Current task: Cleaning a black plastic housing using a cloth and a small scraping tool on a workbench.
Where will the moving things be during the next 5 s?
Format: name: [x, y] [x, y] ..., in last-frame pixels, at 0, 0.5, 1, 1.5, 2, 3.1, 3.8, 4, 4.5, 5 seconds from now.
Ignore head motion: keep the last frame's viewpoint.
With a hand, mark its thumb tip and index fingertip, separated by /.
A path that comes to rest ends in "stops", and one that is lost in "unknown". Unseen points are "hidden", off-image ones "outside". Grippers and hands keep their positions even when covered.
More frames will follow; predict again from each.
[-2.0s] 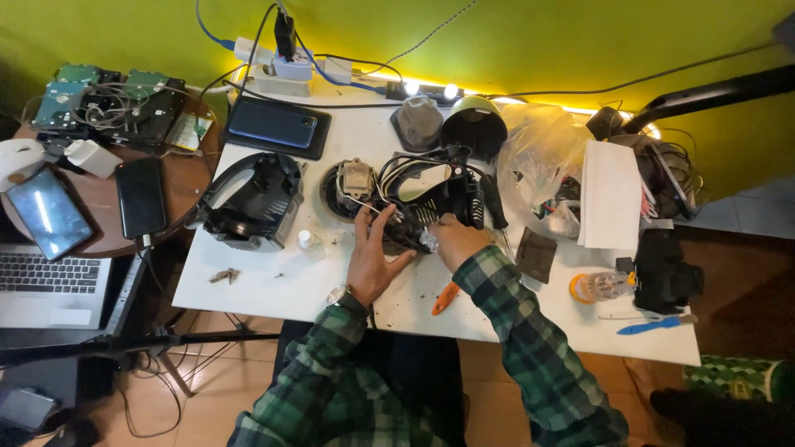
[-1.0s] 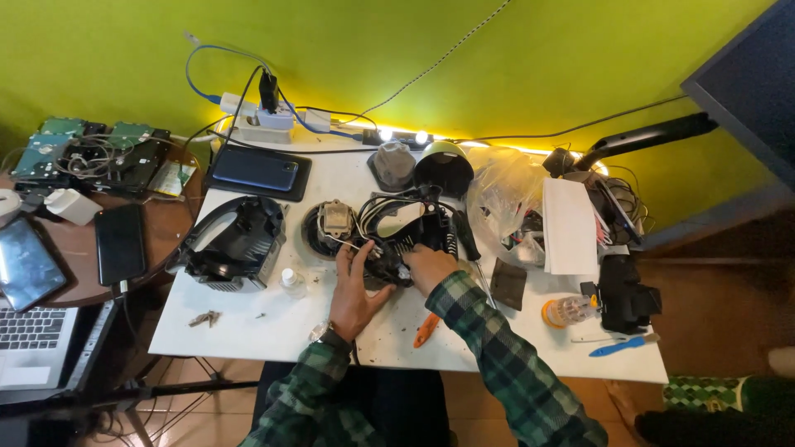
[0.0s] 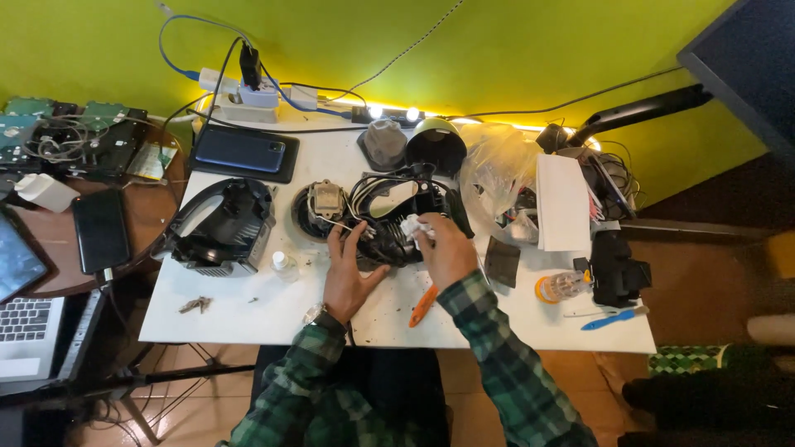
crumpled white cleaning cloth: [414, 227] [398, 243] [402, 251] [402, 253] [407, 250] hidden [445, 235] [423, 232] [421, 230] [428, 245]
right hand: [416, 236]/[418, 223] [410, 241]/[409, 248] [405, 252]/[397, 240] [412, 255]/[394, 234] [401, 267]/[406, 249] [410, 241]/[412, 239] [442, 236]/[450, 219] [433, 241]/[425, 230] [424, 233]/[421, 227] [435, 268]/[418, 233]

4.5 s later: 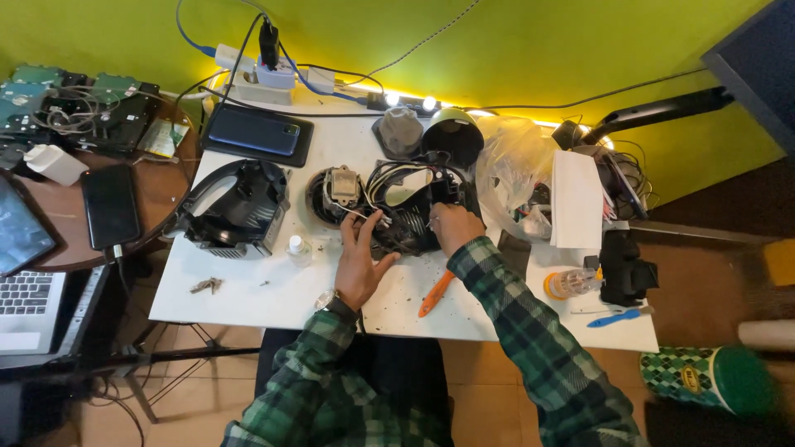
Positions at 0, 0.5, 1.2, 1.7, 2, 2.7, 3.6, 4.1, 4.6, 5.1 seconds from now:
crumpled white cleaning cloth: [434, 221] [442, 236] [442, 237] [442, 240] [441, 245] [449, 219] [446, 217] [447, 225] [453, 222] [461, 218]
right hand: [436, 224]/[434, 218] [449, 259]/[433, 224] [443, 256]/[436, 227] [442, 254]/[426, 216] [442, 254]/[433, 230] [455, 231]/[443, 208] [447, 242]/[414, 210] [439, 243]/[417, 219] [446, 245]/[424, 228] [466, 230]/[463, 210]

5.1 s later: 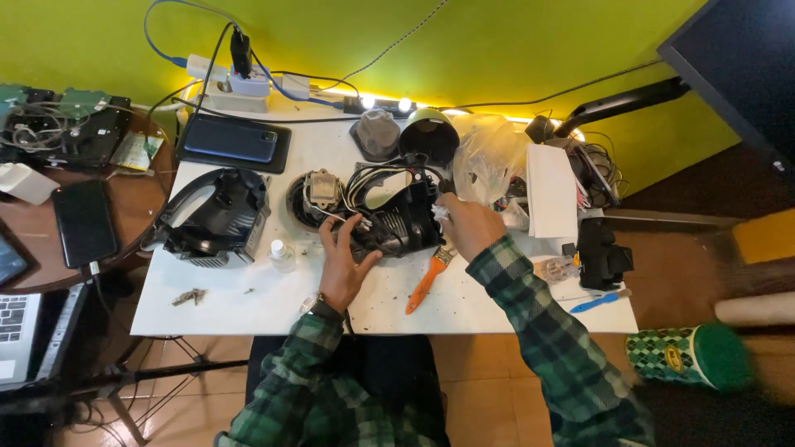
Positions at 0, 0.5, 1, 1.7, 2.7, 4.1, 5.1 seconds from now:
crumpled white cleaning cloth: [440, 214] [421, 220] [420, 227] [422, 224] hidden [416, 229] [416, 231]
right hand: [445, 225]/[442, 206] [422, 222]/[423, 219] [427, 237]/[418, 227] [436, 247]/[427, 222] [415, 228]/[427, 228] [436, 250]/[399, 217] [429, 245]/[412, 233]

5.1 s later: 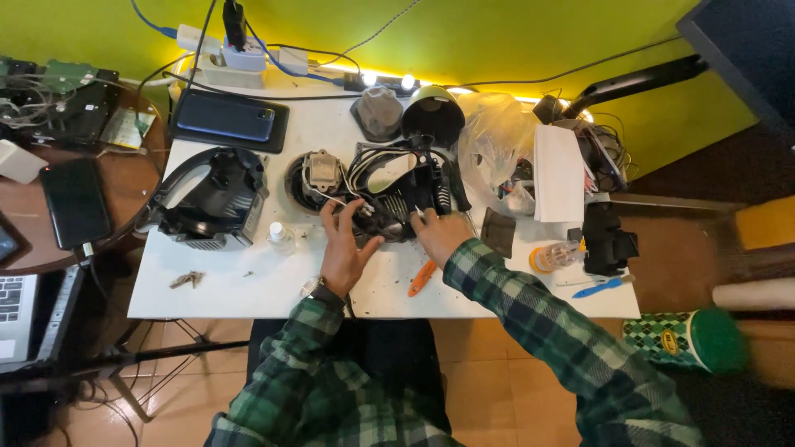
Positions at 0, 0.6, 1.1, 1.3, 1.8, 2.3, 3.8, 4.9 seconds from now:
crumpled white cleaning cloth: [419, 215] [429, 227] [483, 222] [472, 223] [421, 217] hidden [472, 238] [408, 214]
right hand: [432, 229]/[415, 216] [435, 240]/[423, 220] [489, 228]/[490, 202] [469, 230]/[475, 212] [421, 220]/[424, 223] [439, 239]/[415, 205] [473, 243]/[478, 228] [409, 230]/[404, 212]

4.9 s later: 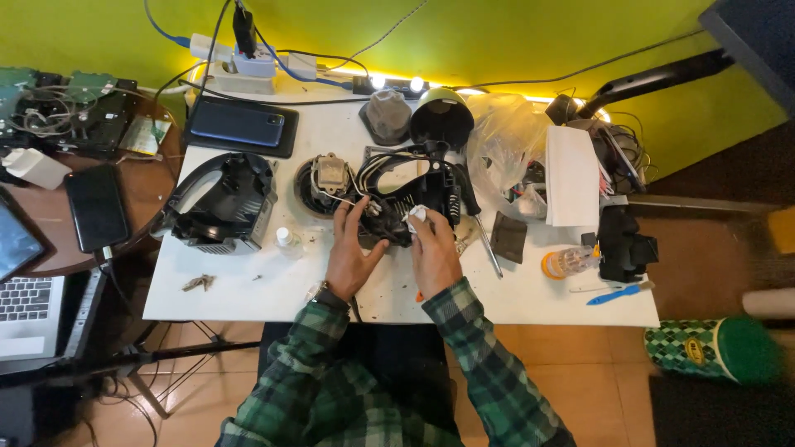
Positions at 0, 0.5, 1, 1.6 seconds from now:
crumpled white cleaning cloth: [416, 216] [407, 230] [405, 230] [410, 234]
left hand: [384, 237]/[364, 195] [385, 238]/[377, 211] [385, 237]/[383, 218] [387, 242]/[379, 221]
right hand: [417, 232]/[412, 215] [407, 248]/[396, 219] [411, 247]/[404, 216] [407, 247]/[412, 233]

